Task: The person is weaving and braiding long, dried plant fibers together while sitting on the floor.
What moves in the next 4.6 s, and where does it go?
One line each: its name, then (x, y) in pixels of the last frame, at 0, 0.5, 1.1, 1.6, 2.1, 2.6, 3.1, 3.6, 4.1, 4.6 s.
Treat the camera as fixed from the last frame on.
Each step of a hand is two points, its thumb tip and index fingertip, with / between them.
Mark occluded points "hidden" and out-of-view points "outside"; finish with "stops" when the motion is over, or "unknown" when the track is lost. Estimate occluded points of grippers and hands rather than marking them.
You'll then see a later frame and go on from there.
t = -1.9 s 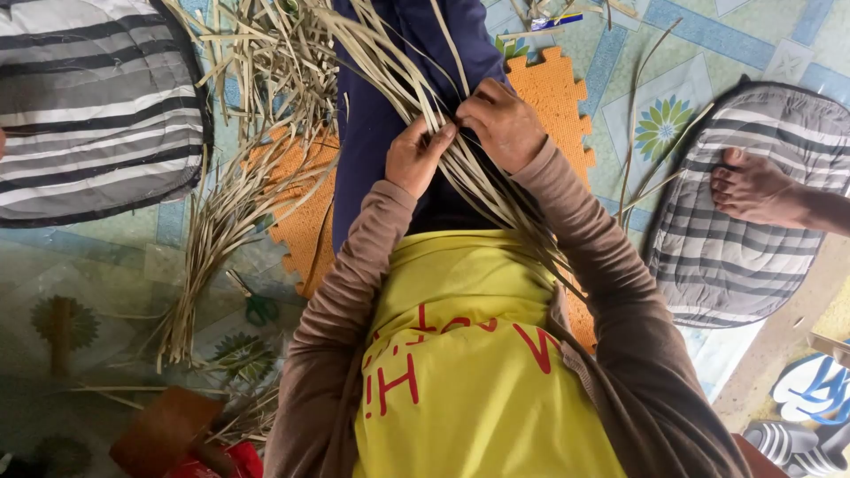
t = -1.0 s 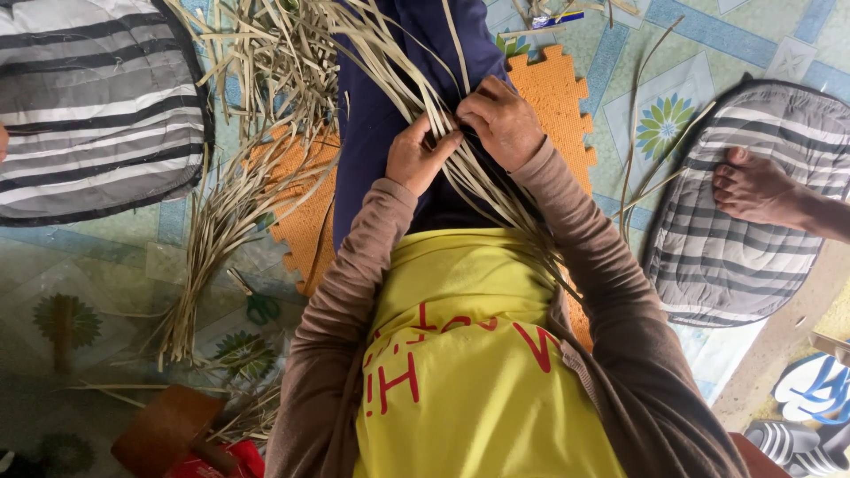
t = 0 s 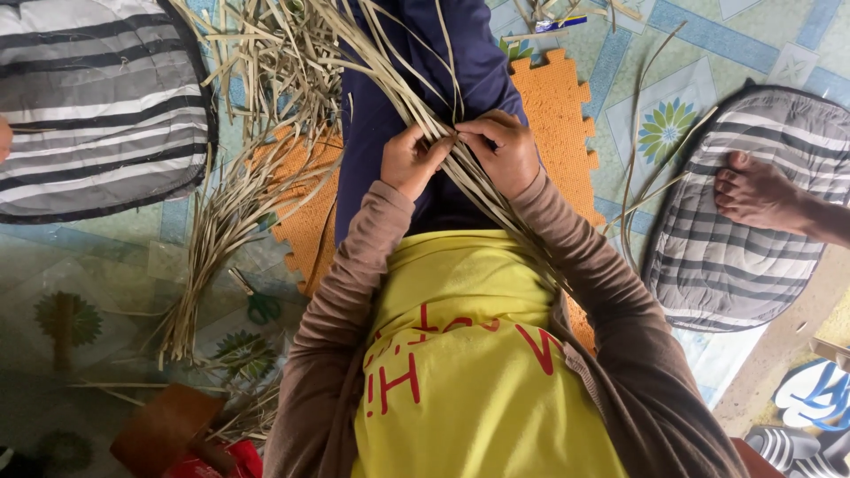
left hand: (455, 138)/(439, 149) (447, 137)/(442, 137) (446, 136)/(432, 132) (455, 135)/(441, 143) (441, 125)/(438, 144) (459, 143)/(448, 144) (451, 141)/(444, 134) (451, 139)/(443, 138) (448, 144)/(447, 138) (448, 145)/(439, 133)
right hand: (462, 131)/(458, 127) (457, 136)/(452, 131) (466, 134)/(464, 122) (460, 142)/(468, 142) (460, 125)/(470, 122) (464, 158)/(468, 164) (455, 161)/(453, 161) (458, 128)/(457, 124) (458, 132)/(457, 130) (455, 133)/(455, 135)

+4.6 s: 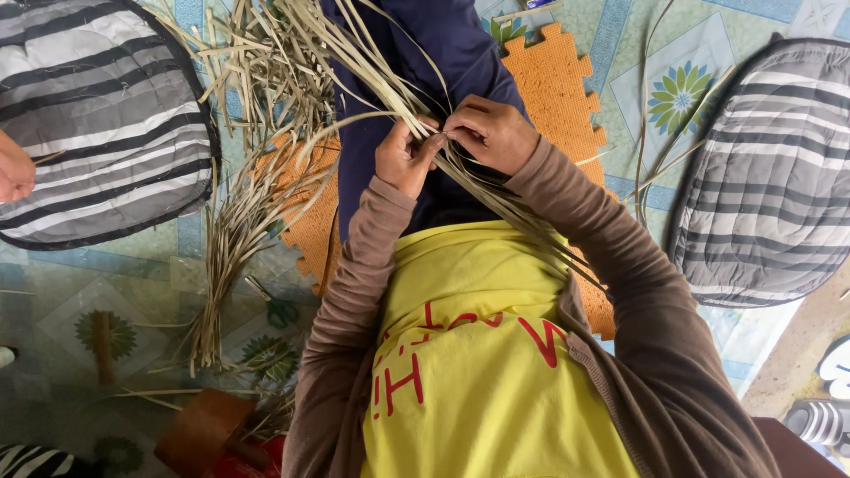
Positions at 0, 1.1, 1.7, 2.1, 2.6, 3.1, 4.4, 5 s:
partly woven bundle of dried fibers: (437, 138) (438, 149) (439, 150) (430, 153) (429, 161) (429, 155) (431, 149) (431, 147)
left hand: (443, 138)/(434, 127) (443, 129)/(419, 146) (428, 141)/(420, 136) (439, 149)/(426, 148) (423, 159)/(417, 153) (430, 154)/(425, 148) (450, 135)/(414, 160) (433, 135)/(413, 164)
right hand: (446, 127)/(446, 129) (452, 172)/(456, 137) (450, 170)/(452, 143) (457, 209)/(456, 195) (442, 180)/(438, 158) (444, 177)/(433, 138) (448, 164)/(445, 158) (453, 141)/(448, 137)

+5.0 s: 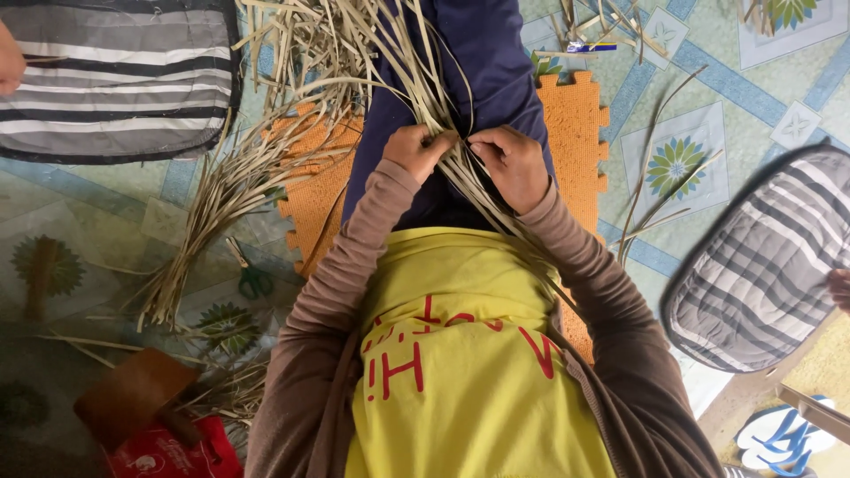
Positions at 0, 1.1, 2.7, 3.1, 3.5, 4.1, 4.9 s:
partly woven bundle of dried fibers: (450, 143) (444, 159) (453, 157) (433, 169) (424, 162) stops
left hand: (452, 134)/(427, 157) (448, 140)/(427, 157) (438, 97)/(419, 103) (276, 54)/(246, 38) (371, 161)/(367, 161) (274, 131)/(263, 133) (264, 137)/(260, 140)
right hand: (475, 142)/(471, 137) (445, 191)/(454, 177) (469, 170)/(469, 156) (485, 193)/(481, 166) (449, 240)/(437, 219) (412, 268)/(398, 264) (418, 266)/(405, 255)

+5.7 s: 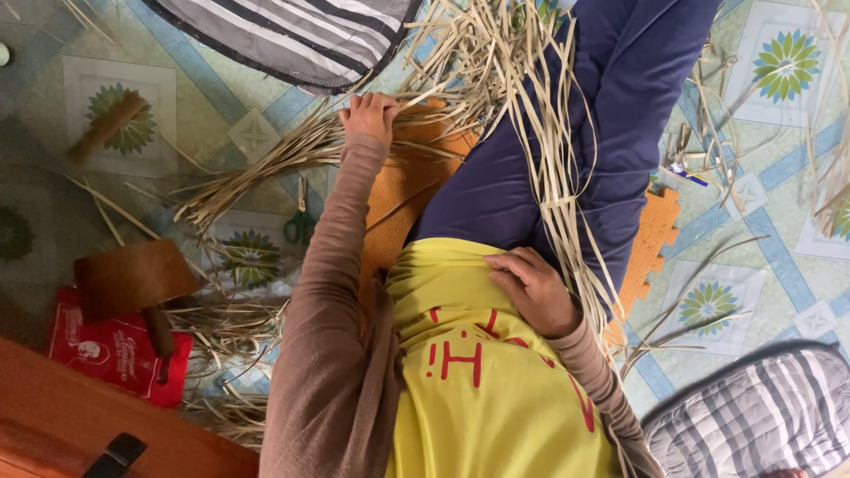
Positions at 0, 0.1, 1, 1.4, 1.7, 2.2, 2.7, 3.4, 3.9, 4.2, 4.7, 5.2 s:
left hand: (399, 108)/(391, 105) (396, 105)/(389, 96) (424, 166)/(425, 174) (433, 131)/(434, 149) (437, 130)/(437, 144) (421, 140)/(418, 143) (428, 134)/(426, 144) (451, 149)/(450, 141) (449, 143)/(441, 141) (452, 143)/(444, 140) (450, 151)/(446, 145) (436, 160)/(434, 143)

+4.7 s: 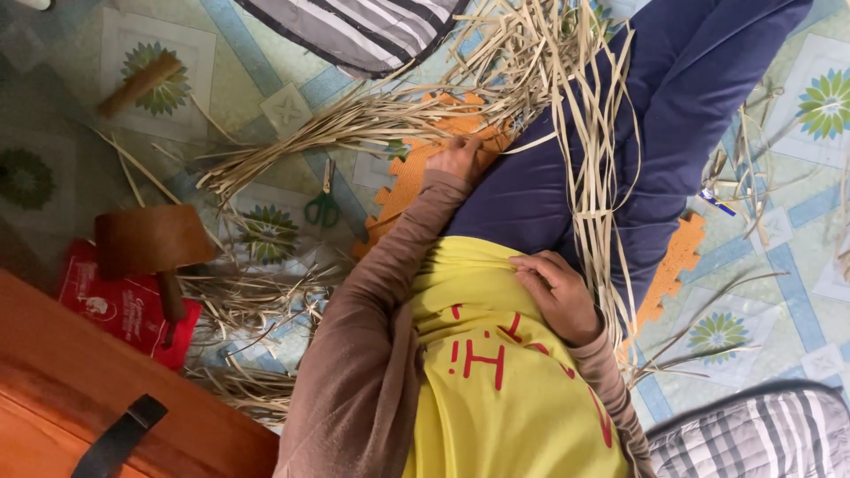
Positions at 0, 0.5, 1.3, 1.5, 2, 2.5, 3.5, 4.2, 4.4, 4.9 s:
single long dried fiber strip: hidden hidden (409, 103) (413, 109) (541, 210) (557, 237) (624, 205) (670, 245) (656, 242) (609, 205)
left hand: (480, 155)/(476, 149) (466, 163)/(466, 145) (433, 109)/(430, 105) (438, 109)/(436, 109) (575, 223)/(586, 224) (545, 228)/(551, 222) (590, 199)/(588, 206) (677, 255)/(650, 253) (643, 237)/(630, 252) (493, 173)/(515, 182)
right hand: (519, 273)/(510, 259) (522, 273)/(511, 258) (518, 269)/(510, 258) (519, 269)/(511, 257) (589, 258)/(607, 226) (641, 260)/(619, 248) (664, 219)/(700, 197) (687, 252)/(671, 249) (696, 236)/(688, 237) (722, 245)/(709, 247)

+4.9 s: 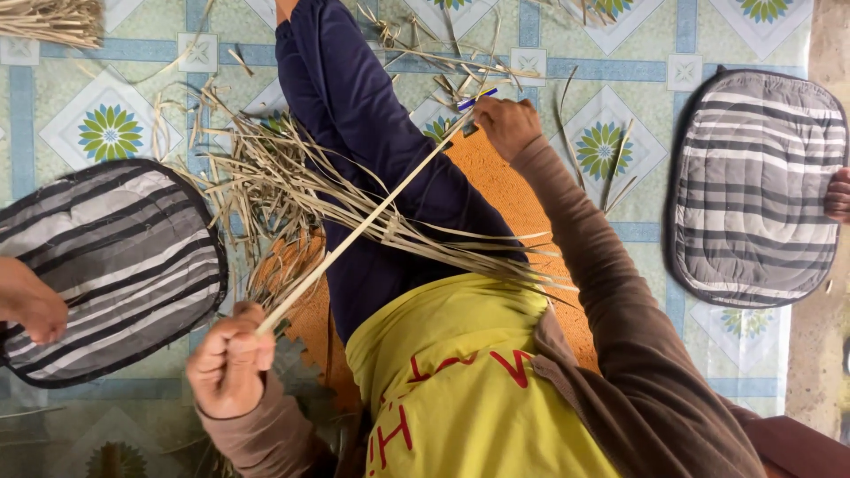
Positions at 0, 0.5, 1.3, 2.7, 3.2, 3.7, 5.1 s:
partly woven bundle of dried fibers: (390, 228) (390, 228) (390, 228) (390, 228) (382, 224) (390, 223) (367, 228)
single long dried fiber strip: (369, 219) (328, 222) (333, 267) (378, 228) (388, 213) (409, 184) (380, 196)
left hand: (252, 342)/(264, 333) (314, 249)/(310, 254) (288, 308)/(294, 310) (379, 233)/(375, 228) (381, 233)/(380, 236) (392, 235)/(389, 238) (376, 233)/(376, 231)
right hand: (480, 110)/(479, 119) (442, 91)/(425, 71) (380, 215)/(384, 213) (387, 191)/(392, 195) (405, 148)/(409, 162) unknown

